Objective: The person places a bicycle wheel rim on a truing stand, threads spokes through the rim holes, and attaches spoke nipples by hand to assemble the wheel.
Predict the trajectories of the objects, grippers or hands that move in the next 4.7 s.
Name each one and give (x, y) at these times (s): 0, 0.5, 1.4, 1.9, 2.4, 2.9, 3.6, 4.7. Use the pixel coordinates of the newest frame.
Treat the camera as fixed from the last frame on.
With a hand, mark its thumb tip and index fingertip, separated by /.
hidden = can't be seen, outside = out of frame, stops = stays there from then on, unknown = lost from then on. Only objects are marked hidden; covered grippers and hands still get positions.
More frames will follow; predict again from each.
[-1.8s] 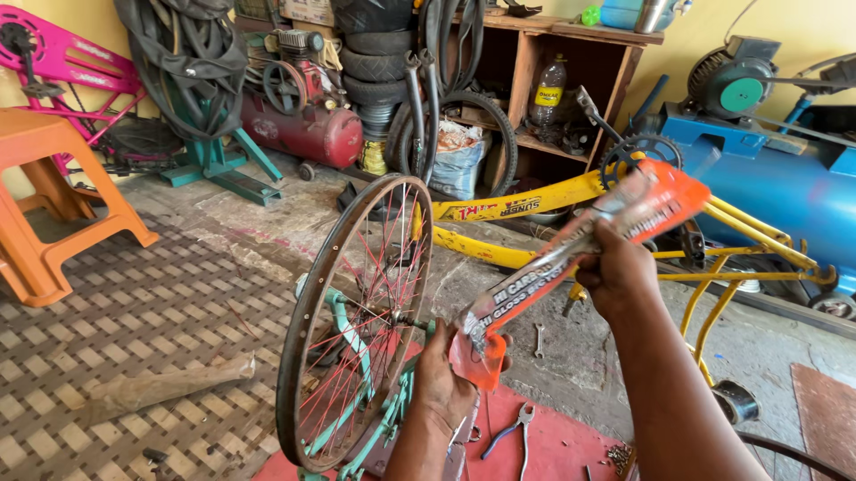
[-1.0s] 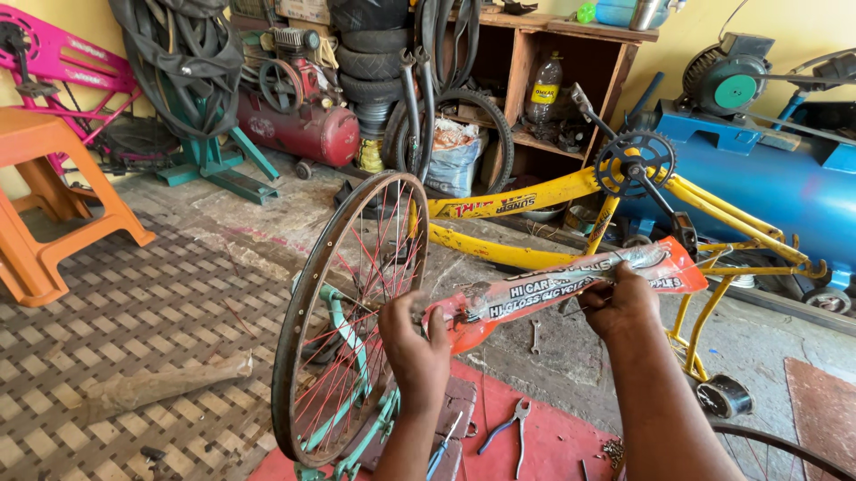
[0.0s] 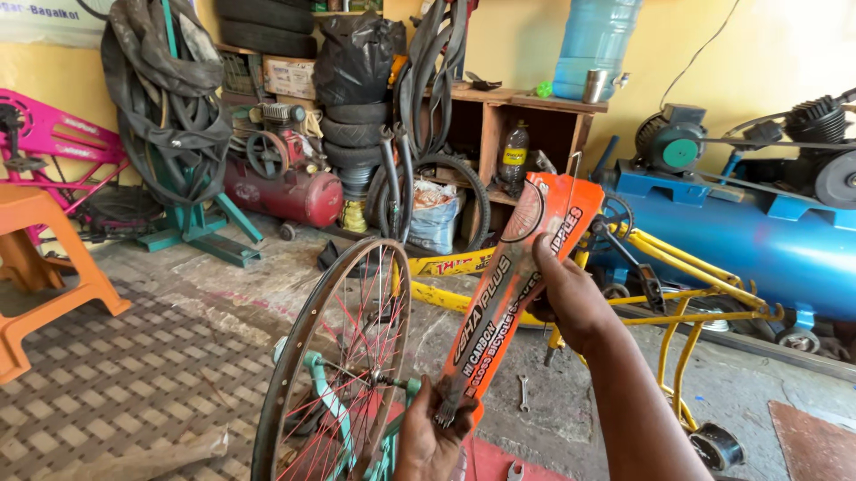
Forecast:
orange plastic spoke packet: (518, 287) (516, 288) (542, 325) (536, 335) (492, 392) (470, 468) stops
rusty bicycle wheel with red spokes: (338, 374) (338, 374) (338, 374) (338, 374) (338, 374) (338, 374) (338, 374) (332, 400)
silver bicycle spoke: hidden hidden hidden hidden hidden (493, 373) (395, 318) hidden
left hand: (422, 380)/(452, 382) (424, 378)/(448, 375) (408, 396)/(424, 400) (417, 390)/(426, 394) (422, 403)/(422, 407) (403, 408)/(414, 404) (386, 348)/(392, 327) (283, 376)/(246, 332)
right hand: (542, 235)/(525, 273) (513, 267)/(506, 282) (560, 300)/(555, 306) (553, 315)/(549, 318) (522, 368)/(517, 374) (484, 355)/(479, 354) (405, 359)/(400, 343) (469, 352)/(461, 343)

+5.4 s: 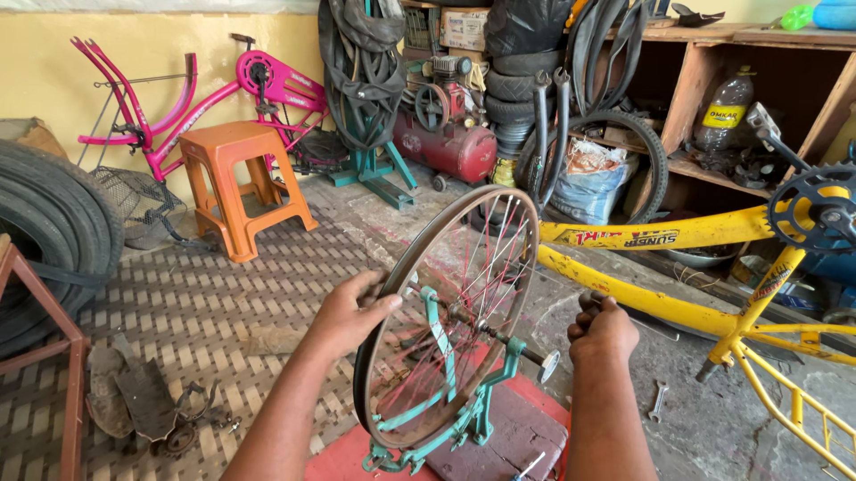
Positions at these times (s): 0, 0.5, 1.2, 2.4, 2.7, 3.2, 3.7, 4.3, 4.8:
silver bicycle spoke: hidden (641, 320) (571, 286) (497, 312) (495, 312) (492, 313) (481, 313) (492, 307) (476, 313)
left hand: (401, 301)/(383, 274) (400, 306)/(386, 282) (413, 288)/(380, 246) (416, 292)/(406, 287) (418, 292)/(409, 287) (416, 293)/(407, 287) (416, 291)/(407, 283) (432, 304)/(427, 309) (436, 303)/(440, 303)
right hand: (611, 299)/(598, 297) (615, 300)/(603, 299) (617, 300)/(605, 298) (521, 308)/(513, 307) (521, 308)/(513, 305) (523, 312)/(514, 310) (506, 313)/(503, 310) (518, 307)/(521, 310) (501, 309)/(501, 301)

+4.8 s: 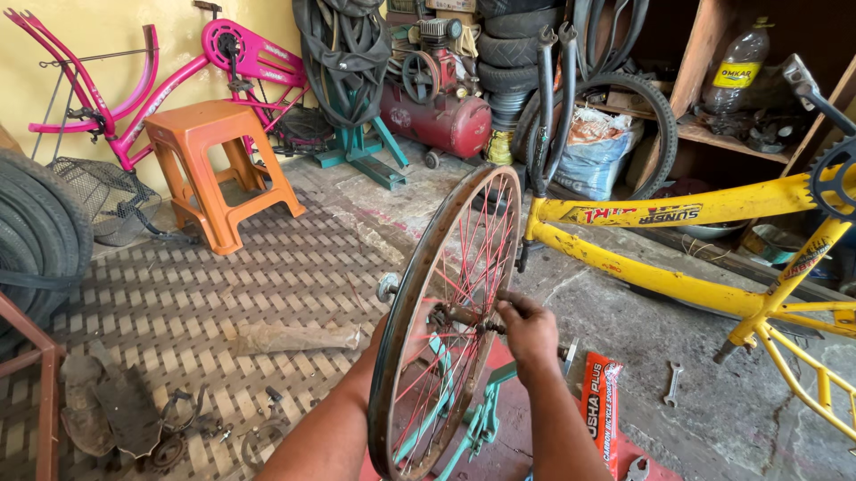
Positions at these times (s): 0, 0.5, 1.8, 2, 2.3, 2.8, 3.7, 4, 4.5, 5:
rusty bicycle wheel with red spokes: (449, 318) (449, 318) (449, 318) (442, 322) (446, 333) (454, 339) (441, 335) (436, 332) stops
silver bicycle spoke: (475, 310) (466, 309) (429, 308) (404, 315) (387, 320) (435, 315) hidden hidden hidden hidden
left hand: (431, 300)/(435, 300) (422, 300)/(419, 308) (382, 318)/(386, 313) (370, 322)/(367, 323) (352, 330)/(355, 318) (405, 279)/(406, 277) (411, 273)/(421, 262) (415, 268)/(431, 280) (425, 265)/(437, 279) (415, 249)/(423, 278)
right hand: (503, 305)/(502, 295) (498, 300)/(499, 300) (495, 299)/(492, 294) (496, 282)/(492, 282) (508, 257)/(501, 255) (516, 298)/(518, 286) (427, 334)/(446, 264) (431, 324)/(444, 290) (444, 284)/(454, 273) (452, 275)/(458, 272)

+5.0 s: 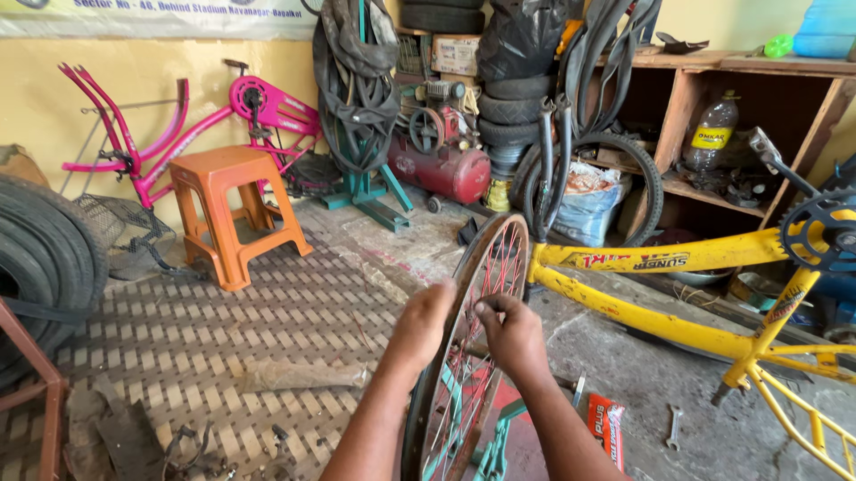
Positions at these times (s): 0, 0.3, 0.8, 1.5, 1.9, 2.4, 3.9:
rusty bicycle wheel with red spokes: (468, 354) (464, 355) (459, 354) (460, 346) (460, 355) (459, 355) (454, 332)
left hand: (448, 281)/(450, 310) (433, 280)/(441, 294) (436, 271)/(446, 275) (448, 287)/(465, 290) (434, 267)/(480, 294) (429, 267)/(482, 285) (452, 274)/(467, 301)
right hand: (479, 307)/(483, 304) (472, 318)/(480, 317) (463, 327)/(464, 325) (466, 307)/(473, 306) (479, 310)/(474, 303) (555, 325)/(553, 316) (467, 289)/(463, 277)

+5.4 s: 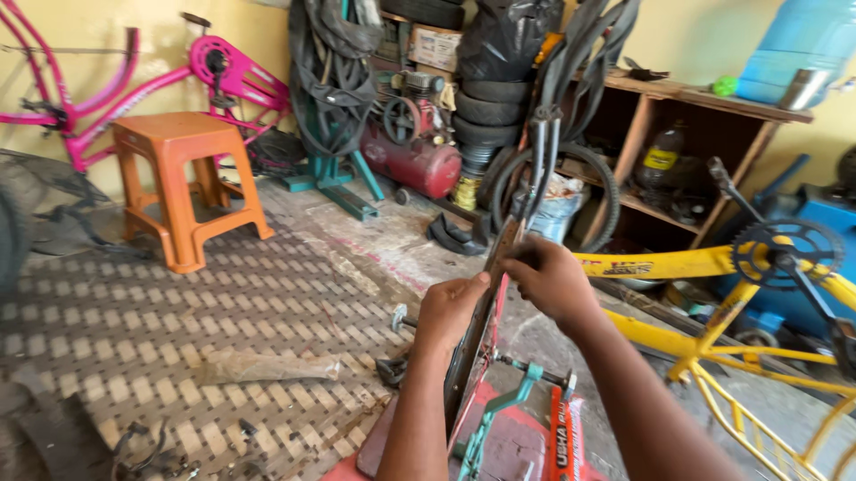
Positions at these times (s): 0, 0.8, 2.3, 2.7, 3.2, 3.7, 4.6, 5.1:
rusty bicycle wheel with red spokes: (481, 331) (537, 348) (564, 352) (563, 349) (557, 349) (548, 345) (524, 345) (512, 335)
round metal spoke key: hidden hidden hidden hidden outside outside outside (661, 447)
left hand: (483, 278)/(487, 301) (530, 267)/(522, 265) (542, 284)/(540, 262) (544, 284)/(540, 265) (540, 284)/(539, 266) (543, 284)/(534, 267) (510, 295)/(510, 259) (493, 285)/(498, 253)
right hand: (508, 266)/(508, 262) (508, 283)/(504, 277) (508, 281)/(504, 268) (509, 280)/(508, 269) (501, 280)/(502, 273) (511, 277)/(516, 270) (590, 429)/(597, 433) outside

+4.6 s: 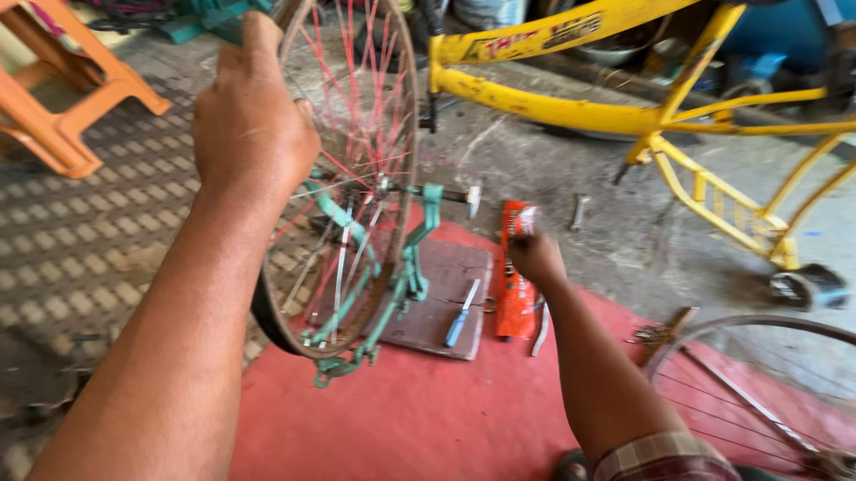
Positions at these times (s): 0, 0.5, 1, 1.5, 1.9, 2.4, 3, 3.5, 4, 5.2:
rusty bicycle wheel with red spokes: (337, 174) (323, 164) (299, 196) (302, 199) (284, 218) (258, 207) (253, 207) (235, 203) (227, 222) (216, 205)
round metal spoke key: (490, 305) (540, 253) (594, 197) outside outside (145, 79) (39, 85) (31, 78) outside outside
left hand: (297, 106)/(262, 44) (274, 96)/(250, 40) (227, 98)/(211, 52) (224, 130)/(207, 86) (199, 145)/(174, 107) (150, 172)/(121, 119) (110, 109)/(140, 105) (135, 123)/(150, 106) (144, 163)/(125, 103) (89, 94)/(101, 81)
right hand: (509, 241)/(520, 242) (485, 305)/(486, 294) (568, 185)/(571, 193) outside (334, 41)/(308, 25) (228, 106)/(225, 111) (166, 122)/(151, 67) (149, 110)/(137, 71) (387, 22)/outside (179, 85)/(158, 82)

